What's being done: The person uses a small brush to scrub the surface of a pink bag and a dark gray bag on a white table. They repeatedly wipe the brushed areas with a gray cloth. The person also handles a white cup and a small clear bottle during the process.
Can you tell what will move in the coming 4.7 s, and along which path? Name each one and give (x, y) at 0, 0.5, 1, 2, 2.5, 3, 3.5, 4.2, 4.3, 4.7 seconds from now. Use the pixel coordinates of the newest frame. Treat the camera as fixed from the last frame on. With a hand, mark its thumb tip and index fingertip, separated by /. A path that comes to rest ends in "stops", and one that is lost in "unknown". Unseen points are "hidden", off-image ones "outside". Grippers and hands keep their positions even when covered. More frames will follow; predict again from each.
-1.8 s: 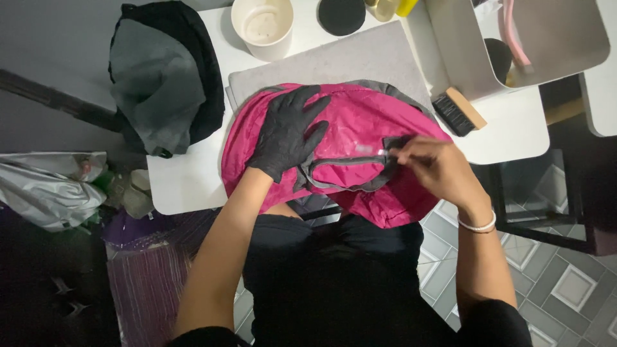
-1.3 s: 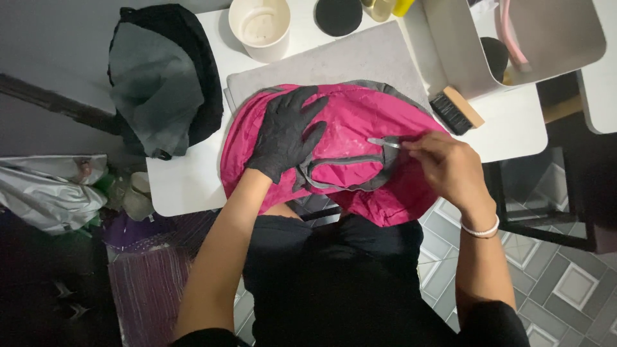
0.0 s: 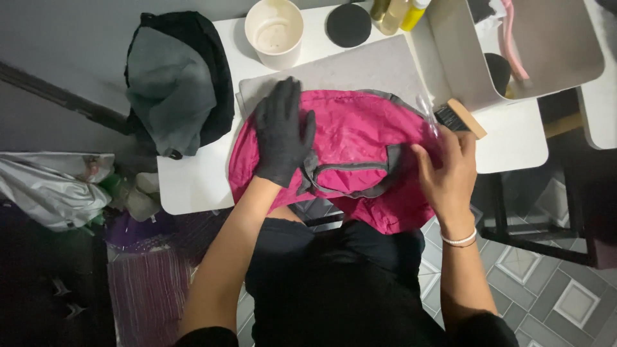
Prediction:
pink bag with gray straps: (335, 159) (355, 175) (334, 154) (331, 157) (328, 155) (330, 155) (336, 155) stops
small clear toothbrush: (431, 120) (455, 130) (375, 80) (291, 25) (297, 25) (350, 112) (337, 115) (336, 98) (338, 90) (330, 85)
left hand: (313, 112)/(300, 84) (285, 141)/(275, 134) (309, 124)/(308, 102) (314, 136)/(292, 101) (310, 130)/(291, 102) (312, 138)/(288, 97) (322, 130)/(298, 86) (325, 127)/(293, 81) (325, 128)/(294, 83) (322, 128)/(292, 86)
right hand: (418, 143)/(436, 129) (459, 152)/(456, 157) (386, 97)/(389, 93) (305, 23)/(307, 28) (305, 25)/(306, 23) (358, 125)/(353, 118) (347, 120)/(345, 122) (349, 108)/(342, 106) (352, 99)/(344, 97) (341, 91)/(338, 94)

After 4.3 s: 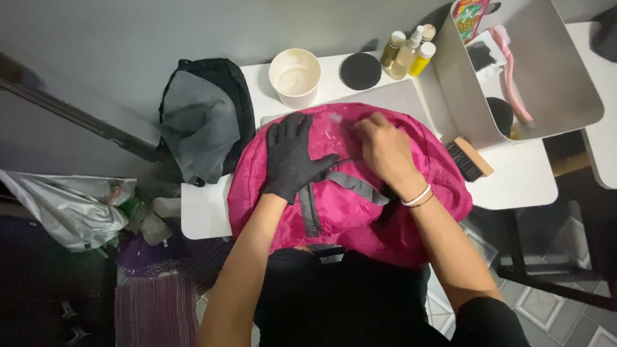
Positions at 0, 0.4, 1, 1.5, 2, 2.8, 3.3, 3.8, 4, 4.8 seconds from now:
small clear toothbrush: (352, 126) (344, 122) (351, 116) (360, 127) (356, 137) (371, 151) (384, 152) (385, 144) (388, 157) (385, 133)
right hand: (365, 135)/(357, 133) (355, 128)/(352, 130) (360, 125)/(357, 122) (375, 135)/(367, 133) (373, 143)/(367, 142) (386, 159)/(380, 156) (396, 159)/(391, 156) (395, 151)/(392, 149) (399, 165)/(396, 162) (393, 142)/(388, 142)

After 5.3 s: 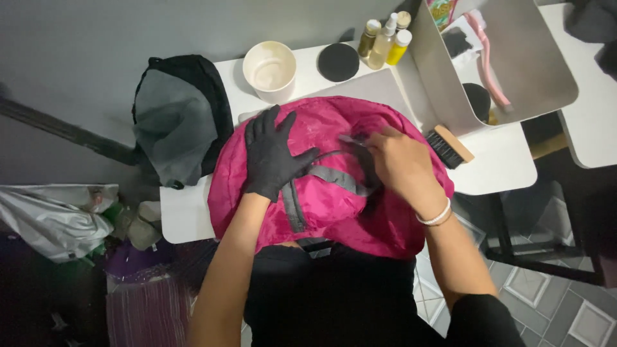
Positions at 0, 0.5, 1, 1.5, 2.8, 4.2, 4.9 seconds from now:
small clear toothbrush: (362, 144) (351, 113) (366, 93) (373, 94) (366, 98) (410, 105) (357, 74)
gray cloth: (174, 126) (174, 126) (170, 117) (311, 139) (287, 148) (179, 112) (179, 112)
left hand: (320, 153)/(294, 114) (312, 145)/(284, 108) (184, 100)/(158, 91) (358, 119)/(349, 101) (340, 149)/(332, 119) (356, 144)/(342, 106) (359, 149)/(344, 113)
right hand: (371, 148)/(370, 150) (359, 122)/(357, 115) (374, 108)/(370, 100) (381, 108)/(377, 101) (374, 114)/(372, 106) (405, 107)/(411, 102) (364, 84)/(361, 72)

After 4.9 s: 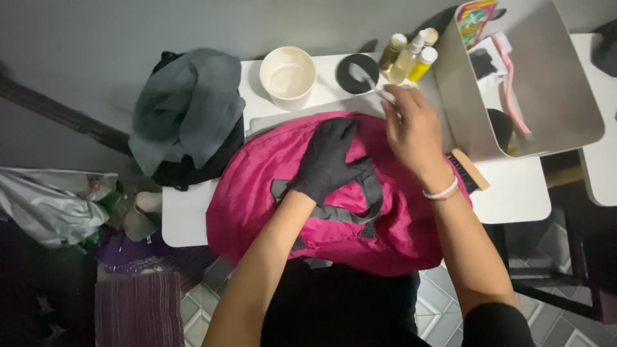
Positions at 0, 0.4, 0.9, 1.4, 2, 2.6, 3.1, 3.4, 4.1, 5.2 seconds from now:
pink bag with gray straps: (337, 193) (317, 199) (322, 199) (337, 193) stops
small clear toothbrush: (378, 91) (302, 65) (318, 67) (376, 142) (377, 153) (376, 163) (383, 158) (373, 154) (375, 136) (365, 136)
left hand: (370, 166)/(358, 126) (354, 153)/(355, 130) (362, 159)/(353, 132) (367, 165)/(347, 119) (333, 142)/(344, 122) (333, 140)/(345, 120) (333, 140)/(344, 120) (331, 139)/(341, 120) stops
right hand: (384, 102)/(382, 89) (327, 69)/(323, 75) (330, 63)/(334, 71) (385, 155)/(379, 148) (385, 163)/(378, 160) (383, 173)/(375, 170) (396, 170)/(391, 167) (388, 164)/(383, 165) (387, 144)/(382, 145) (379, 144)/(369, 143)

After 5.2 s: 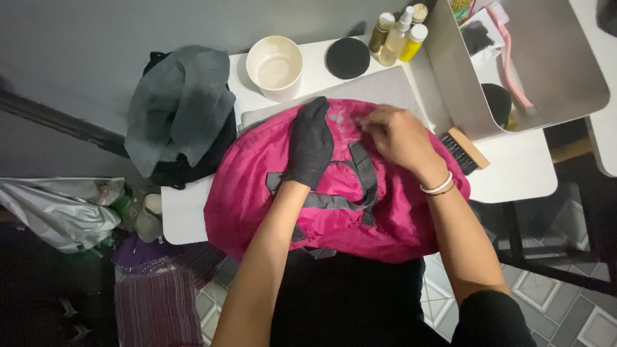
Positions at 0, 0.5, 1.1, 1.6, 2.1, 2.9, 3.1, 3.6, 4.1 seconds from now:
small clear toothbrush: (357, 120) (354, 112) (355, 111) (355, 136) (362, 140) (376, 139) (378, 144) (392, 132) (387, 132)
right hand: (371, 127)/(361, 128) (370, 122)/(361, 123) (372, 116)/(359, 115) (364, 142)/(357, 142) (379, 146)/(370, 147) (390, 145)/(383, 145) (391, 149)/(383, 148) (408, 141)/(398, 139) (394, 142)/(388, 138)

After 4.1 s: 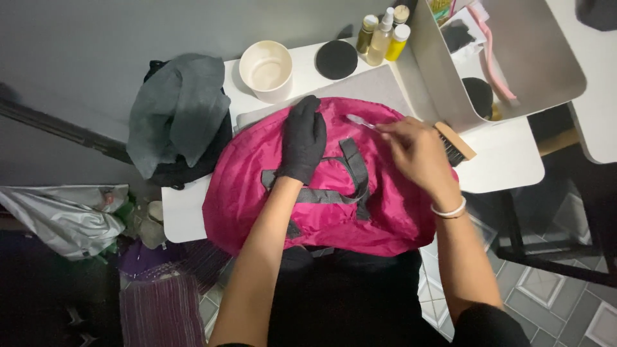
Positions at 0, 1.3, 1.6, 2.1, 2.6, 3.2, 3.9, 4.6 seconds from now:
small clear toothbrush: (373, 126) (392, 104) (391, 102) (393, 105) stops
gray cloth: (178, 113) (303, 146) (304, 137) (284, 143) (286, 144) (289, 135) (269, 139) (184, 126)
left hand: (319, 116)/(320, 100) (340, 135)/(319, 118) (350, 119)/(340, 115) (318, 114)/(313, 119) (333, 124)/(325, 102) (347, 129)/(345, 108) (314, 128)/(296, 121) (327, 144)/(318, 124)
right hand: (381, 135)/(375, 132) (397, 118)/(397, 105) (398, 118)/(400, 105) (391, 121)/(402, 104) (393, 121)/(401, 106) (393, 120)/(400, 108) (394, 122)/(402, 108) (390, 121)/(397, 106)

